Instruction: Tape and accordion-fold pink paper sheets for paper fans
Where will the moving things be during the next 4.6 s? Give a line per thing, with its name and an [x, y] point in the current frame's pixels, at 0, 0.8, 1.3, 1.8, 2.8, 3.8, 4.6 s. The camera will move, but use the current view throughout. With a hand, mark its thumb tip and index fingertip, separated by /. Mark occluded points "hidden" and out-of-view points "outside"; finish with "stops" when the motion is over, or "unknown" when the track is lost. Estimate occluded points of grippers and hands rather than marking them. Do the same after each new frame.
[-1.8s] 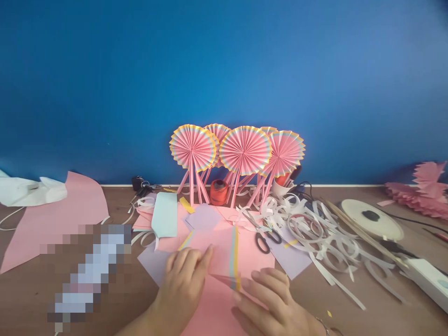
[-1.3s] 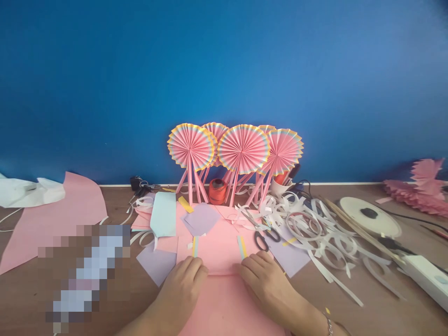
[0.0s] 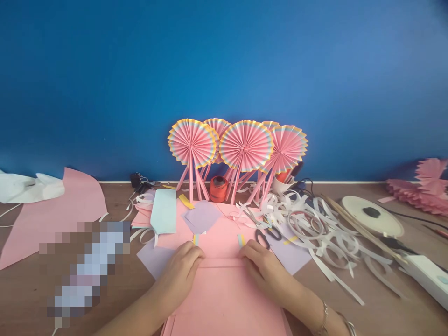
pleated pink paper with striped edges: [219, 252] [220, 251] [218, 245] [213, 237] [225, 260] [225, 257] [225, 257]
left hand: [196, 256]/[203, 265] [199, 266]/[220, 262] [174, 252]/[185, 267] [213, 252]/[218, 269] [197, 271]/[210, 277] [201, 256]/[206, 266] [198, 265]/[221, 261]
right hand: [251, 258]/[241, 263] [249, 265]/[231, 265] [256, 266]/[238, 264] [246, 283]/[231, 274] [252, 268]/[247, 277] [252, 258]/[250, 268] [249, 265]/[232, 265]

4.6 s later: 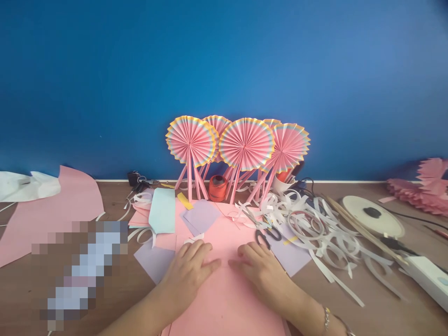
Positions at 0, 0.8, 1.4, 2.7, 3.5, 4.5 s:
pleated pink paper with striped edges: [224, 258] [212, 244] [225, 255] [222, 262] stops
left hand: [196, 265]/[220, 262] [229, 269]/[234, 265] [212, 263]/[220, 258] [196, 258]/[200, 267] stops
right hand: [248, 267]/[231, 266] [249, 277]/[235, 269] [247, 271]/[232, 263] [249, 259]/[249, 268] [249, 259]/[249, 267] [251, 258]/[245, 262]

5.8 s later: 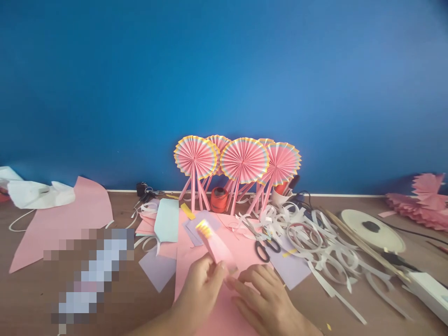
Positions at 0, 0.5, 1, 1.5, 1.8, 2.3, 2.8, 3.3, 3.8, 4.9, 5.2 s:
pleated pink paper with striped edges: [216, 249] [230, 272] [228, 271] [226, 269] [225, 269] [225, 270] [219, 250] [214, 247] [232, 272] [226, 278] [225, 273]
left hand: [223, 258]/[229, 266] [209, 276]/[225, 262] [199, 276]/[216, 278] [201, 268]/[217, 269] [195, 269]/[208, 274] [195, 276]/[217, 272] [183, 259]/[188, 260] [223, 259]/[229, 257] [209, 279]/[225, 270] [203, 275]/[209, 291] [202, 270]/[210, 278]
right hand: [242, 295]/[231, 284] [245, 273]/[234, 274] [256, 279]/[238, 274] [250, 264]/[244, 269] [250, 264]/[246, 270] [249, 271]/[232, 271] [253, 267]/[239, 263] [246, 300]/[233, 288] [248, 274]/[234, 275] [257, 281]/[243, 283] [249, 268]/[240, 273]

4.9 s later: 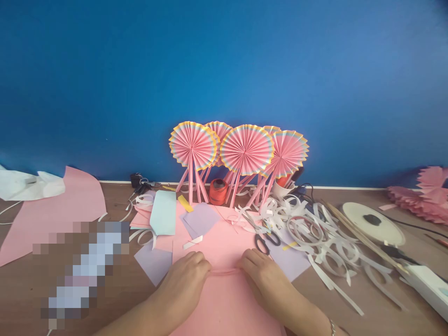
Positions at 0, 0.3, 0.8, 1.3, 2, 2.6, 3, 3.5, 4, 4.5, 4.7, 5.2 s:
pleated pink paper with striped edges: [224, 272] [224, 266] [223, 267] [224, 266] [216, 264] [222, 241] [213, 242] [227, 242] [230, 230] [177, 215] [176, 224] [173, 232]
flat pink paper sheet: [224, 292] [224, 292] [224, 292] [224, 292] [224, 292] [224, 292] [224, 292] [224, 292] [224, 292] [224, 292] [224, 292] [216, 286]
left hand: [201, 269]/[207, 284] [200, 264]/[208, 272] [199, 264]/[208, 274] [203, 274]/[221, 270] [183, 260]/[203, 253] [217, 248]/[219, 243] [223, 235]/[223, 247] [229, 263]/[234, 253] [222, 235]/[220, 249] [163, 224]/[169, 224] [165, 232]/[169, 228] [194, 295]/[206, 289]
right hand: [256, 274]/[242, 276] [248, 262]/[239, 266] [248, 263]/[241, 271] [246, 268]/[234, 272] [251, 266]/[236, 265] [238, 227]/[231, 225] [209, 233]/[207, 237] [234, 212]/[225, 222] [245, 207]/[236, 211] [239, 249]/[238, 245] [237, 293]/[231, 267] [245, 287]/[231, 283]

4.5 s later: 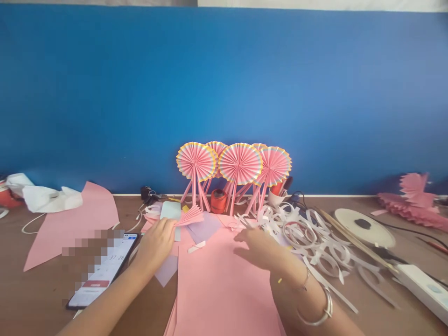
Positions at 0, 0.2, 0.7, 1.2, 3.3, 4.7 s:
pleated pink paper with striped edges: [183, 219] [182, 228] [182, 232] stops
flat pink paper sheet: [223, 277] [223, 277] [217, 277] [219, 206] [226, 263] [226, 263]
white strip of double-sided tape: hidden hidden hidden hidden [297, 201] [221, 223]
left hand: [171, 228]/[176, 229] [172, 237]/[175, 234] [198, 293]/[209, 289] [185, 203]/[199, 198] [218, 304]/[233, 299] [200, 216]/[197, 221]
right hand: [237, 249]/[236, 247] [237, 290]/[232, 268] [245, 286]/[232, 284] [262, 205]/[250, 203] [300, 206]/[299, 213] [249, 232]/[248, 240]

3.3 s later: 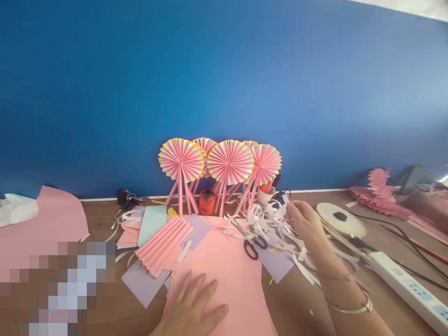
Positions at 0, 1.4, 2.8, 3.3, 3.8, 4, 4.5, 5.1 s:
white strip of double-sided tape: [288, 200] [212, 231] [199, 237] [200, 238] [201, 235] [203, 235] [204, 233] [184, 244]
left hand: [209, 314]/[225, 307] [188, 225]/[185, 231] [153, 234]/[148, 238] [152, 236]/[147, 240] [152, 236]/[147, 240] [149, 234]/[144, 237] [154, 247]/[150, 254] [155, 233]/[154, 244]
right hand: [290, 205]/[289, 211] [242, 238]/[240, 246] [254, 235]/[249, 244] [255, 233]/[257, 250] [259, 231]/[258, 241] [257, 231]/[260, 243] [266, 219]/[270, 229] [272, 219]/[273, 218]

